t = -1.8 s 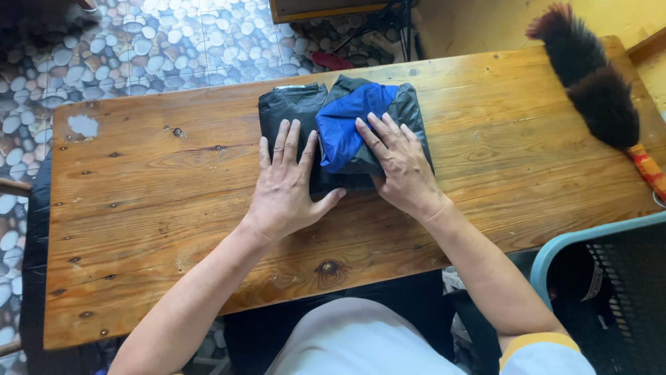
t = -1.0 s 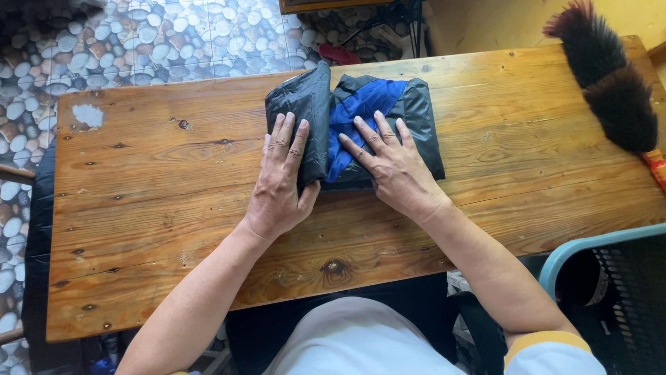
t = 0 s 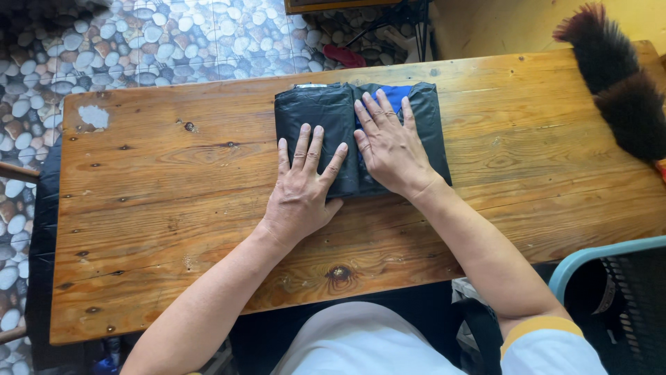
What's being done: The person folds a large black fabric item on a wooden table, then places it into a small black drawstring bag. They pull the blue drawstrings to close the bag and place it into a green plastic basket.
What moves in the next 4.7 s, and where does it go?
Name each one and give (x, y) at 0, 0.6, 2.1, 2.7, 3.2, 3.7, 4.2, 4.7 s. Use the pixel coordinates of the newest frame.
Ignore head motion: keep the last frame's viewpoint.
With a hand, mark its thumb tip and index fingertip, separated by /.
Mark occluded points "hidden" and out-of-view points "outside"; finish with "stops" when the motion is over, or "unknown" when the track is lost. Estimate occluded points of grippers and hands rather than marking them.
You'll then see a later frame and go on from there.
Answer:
folded black and blue fabric: (360, 139) (359, 139) (356, 132) (334, 128) (362, 136) stops
left hand: (337, 203)/(346, 146) (339, 205)/(347, 149) (363, 203)/(347, 151) (350, 203)/(343, 152) (354, 202)/(347, 147) (353, 202)/(347, 146) (355, 202)/(348, 149) (355, 197)/(351, 147)
right hand: (354, 134)/(354, 103) (359, 140)/(351, 112) (413, 163)/(430, 118) (347, 186)/(378, 130) (427, 177)/(463, 133) (446, 174)/(446, 135) (451, 180)/(450, 134) (373, 136)/(383, 94)

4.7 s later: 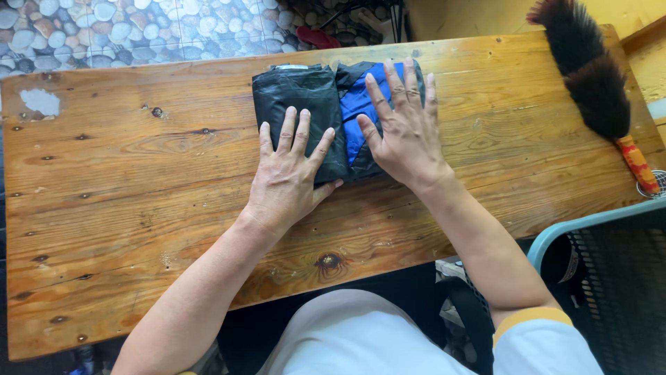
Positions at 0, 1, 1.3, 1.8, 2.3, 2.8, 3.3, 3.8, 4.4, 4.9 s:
folded black and blue fabric: (344, 122) (344, 122) (342, 121) (348, 117) (330, 105) (293, 115) (306, 121) (328, 103) (340, 121) (355, 139)
left hand: (341, 182)/(335, 130) (343, 184)/(333, 134) (343, 184)/(332, 133) (344, 183)/(332, 132) (347, 186)/(327, 129) (270, 107)/(252, 89) (289, 127)/(255, 89) (297, 127)/(263, 87) (311, 155)/(282, 101) (339, 166)/(313, 112)
right hand: (358, 118)/(366, 73) (352, 122)/(360, 89) (414, 106)/(441, 79) (405, 138)/(403, 122) (350, 150)/(358, 131) (323, 169)/(299, 130) (334, 108)/(345, 100) (333, 118)/(345, 95) (366, 144)/(411, 82) (416, 145)/(458, 85)

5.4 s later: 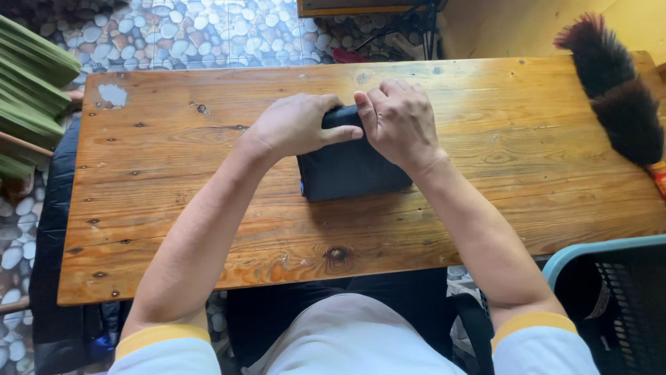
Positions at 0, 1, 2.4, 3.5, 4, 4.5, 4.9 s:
folded black and blue fabric: (352, 156) (351, 142) (344, 139) (339, 129) (334, 109) (327, 101) (327, 103)
left hand: (358, 134)/(342, 114) (337, 108)/(294, 78) (310, 90)/(313, 108) (310, 90)/(308, 109) (285, 69)/(287, 90) (277, 70)/(279, 89) (280, 77)/(279, 93)
right hand: (353, 100)/(371, 108) (372, 81)/(377, 106) (324, 90)/(346, 100) (346, 68)/(345, 41) (412, 57)/(409, 59) (366, 110)/(378, 101) (361, 114)/(369, 104)

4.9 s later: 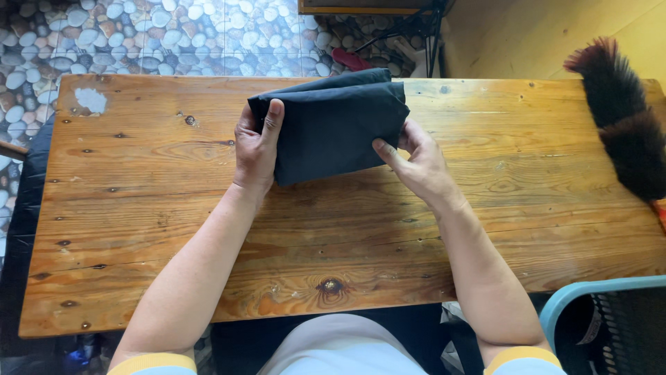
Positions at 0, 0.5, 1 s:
folded black and blue fabric: (329, 126) (347, 154) (349, 171)
left hand: (278, 95)/(277, 112) (320, 128)/(320, 119) (328, 126)/(314, 133)
right hand: (365, 141)/(375, 130) (365, 156)/(380, 105) (324, 120)/(348, 131)

